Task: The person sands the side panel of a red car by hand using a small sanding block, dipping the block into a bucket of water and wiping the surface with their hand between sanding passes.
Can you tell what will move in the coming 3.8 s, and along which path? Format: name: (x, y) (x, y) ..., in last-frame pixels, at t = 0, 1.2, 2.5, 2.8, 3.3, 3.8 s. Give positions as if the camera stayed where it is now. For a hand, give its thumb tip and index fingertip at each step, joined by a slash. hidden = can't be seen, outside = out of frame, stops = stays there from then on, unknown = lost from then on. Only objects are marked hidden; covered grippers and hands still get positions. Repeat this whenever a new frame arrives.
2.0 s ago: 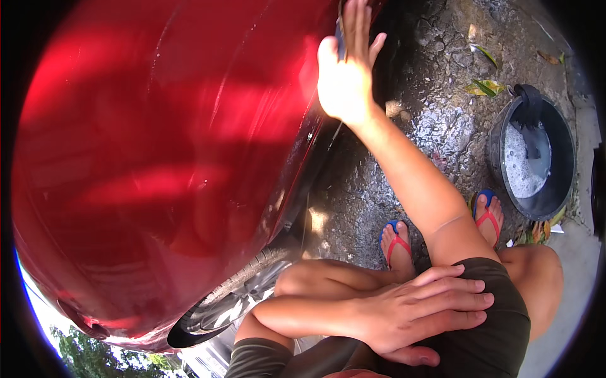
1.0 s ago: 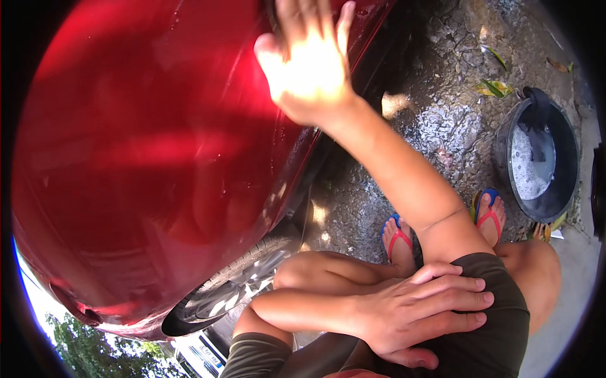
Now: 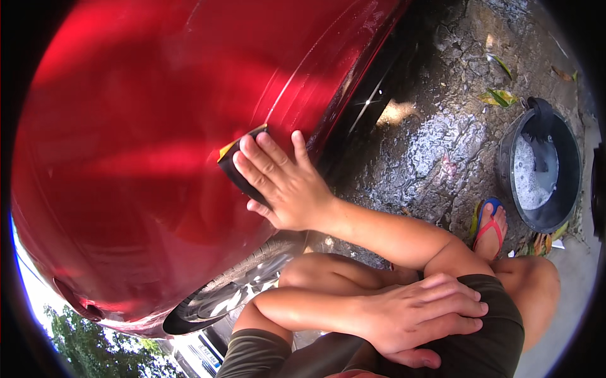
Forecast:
black and yellow sanding block: (246, 164) (244, 129) (221, 153) (348, 7) (287, 140) (296, 146)
left hand: (427, 366)/(474, 321) (433, 361)/(480, 316) (436, 375)/(494, 318) (437, 367)/(497, 309) (438, 362)/(495, 302) (431, 368)/(486, 305)
right hand: (246, 205)/(240, 151) (248, 178)/(234, 127) (235, 196)/(206, 151) (305, 20)/outside (279, 183)/(280, 136) (288, 185)/(297, 131)

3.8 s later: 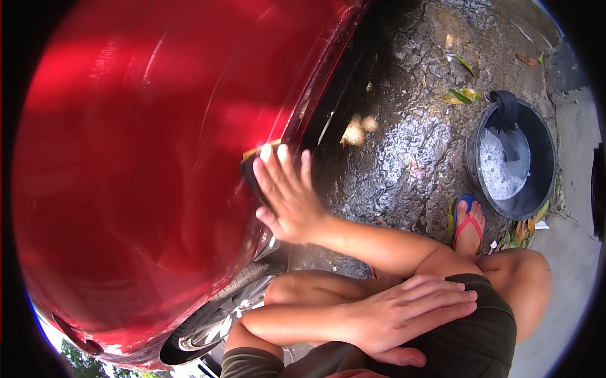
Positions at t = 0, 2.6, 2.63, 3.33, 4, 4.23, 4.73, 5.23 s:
black and yellow sanding block: (260, 174) outside outside (465, 101) (530, 111) (523, 142) (510, 67) hidden
left hand: (419, 368)/(466, 301) (215, 59)/outside (242, 48)/outside (447, 121)/(423, 104) (520, 99)/(515, 98) (495, 131)/(503, 104) (492, 95)/(481, 88) (367, 19)/outside

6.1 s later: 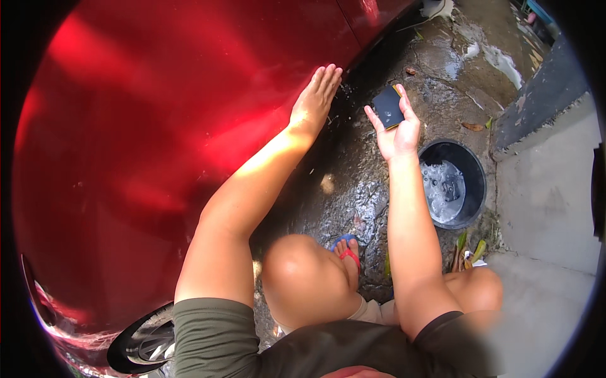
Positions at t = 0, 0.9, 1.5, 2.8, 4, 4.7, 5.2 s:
black and yellow sanding block: (389, 107) (323, 111) (269, 119) (257, 53) (293, 10) (221, 68) (233, 118)
left hand: (327, 113)/(340, 78) (302, 229)/(294, 208) unknown
right hand: (405, 98)/(397, 85) (335, 52)/(358, 44) (256, 128)/(287, 90) (236, 83)/(262, 38) (230, 57)/(252, 11) (220, 113)/(225, 59) (248, 144)/(232, 98)

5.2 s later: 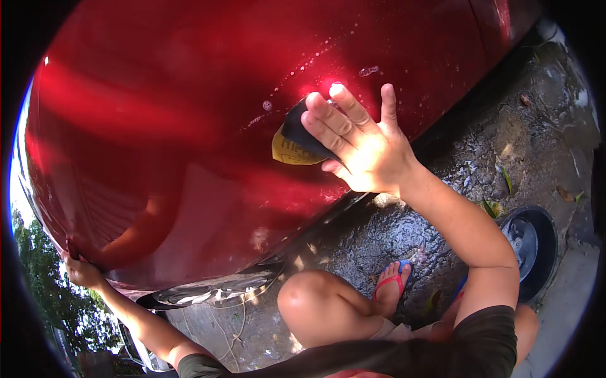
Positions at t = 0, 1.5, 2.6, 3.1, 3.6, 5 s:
black and yellow sanding block: (305, 136) (287, 114) (396, 67) (324, 96) (272, 127) (451, 66)
right hand: (320, 166)/(305, 114) (330, 142)/(275, 118) (389, 107)/(352, 69) (346, 139)/(291, 107) (311, 151)/(287, 90) (479, 93)/(462, 43)

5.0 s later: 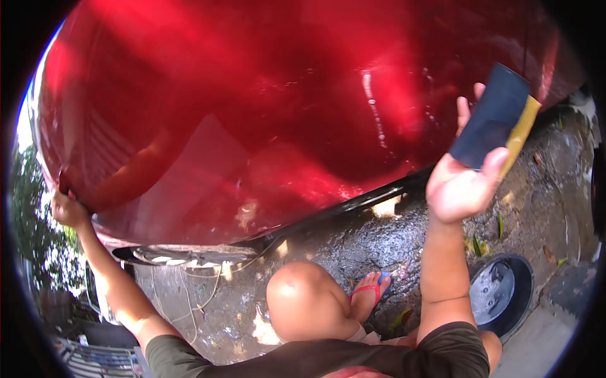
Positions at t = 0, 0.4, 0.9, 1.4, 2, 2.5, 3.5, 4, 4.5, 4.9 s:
black and yellow sanding block: (495, 121) (519, 124) hidden hidden (508, 85) (364, 107) (401, 64) (495, 45) (510, 37) (518, 17)
left hand: (55, 192)/(59, 182) (72, 180)/(83, 183) (76, 163)/(84, 172) (77, 169)/(85, 176) (75, 162)/(88, 168) (74, 169)/(88, 175) (71, 170)/(84, 176) (75, 165)/(89, 171) stops
right hand: (510, 151)/(509, 104) (516, 120)/(520, 99) (486, 77)/(495, 71) (449, 71)/(491, 52) (513, 62)/(535, 78) (340, 111)/(398, 90) (372, 59)/(435, 42) (486, 22)/(520, 37) (498, 18)/(527, 38) outside/(535, 24)

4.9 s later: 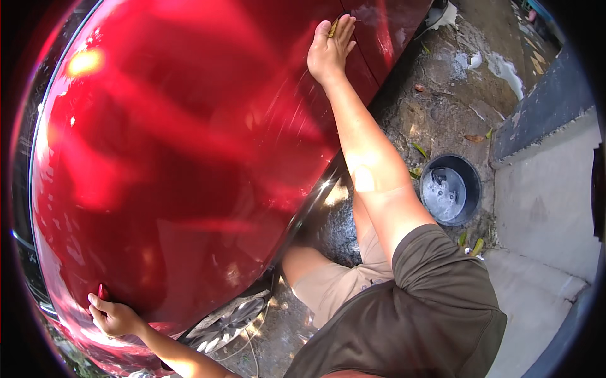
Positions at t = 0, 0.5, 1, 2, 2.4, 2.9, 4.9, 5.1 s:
black and yellow sanding block: (334, 28) (294, 89) (291, 147) (354, 94) (337, 130) (299, 170) hidden hidden
left hand: (89, 296)/(99, 298) (86, 302)/(97, 302) (85, 305)/(93, 301) (85, 302)/(91, 301) (86, 306)/(91, 302) (86, 312)/(92, 310) unknown
right hand: (324, 25)/(348, 19) (276, 106)/(306, 75) (279, 156)/(298, 125) (335, 102)/(353, 90) (328, 132)/(344, 115) (289, 175)/(309, 150) (463, 198)/(462, 183) (459, 195)/(456, 185)

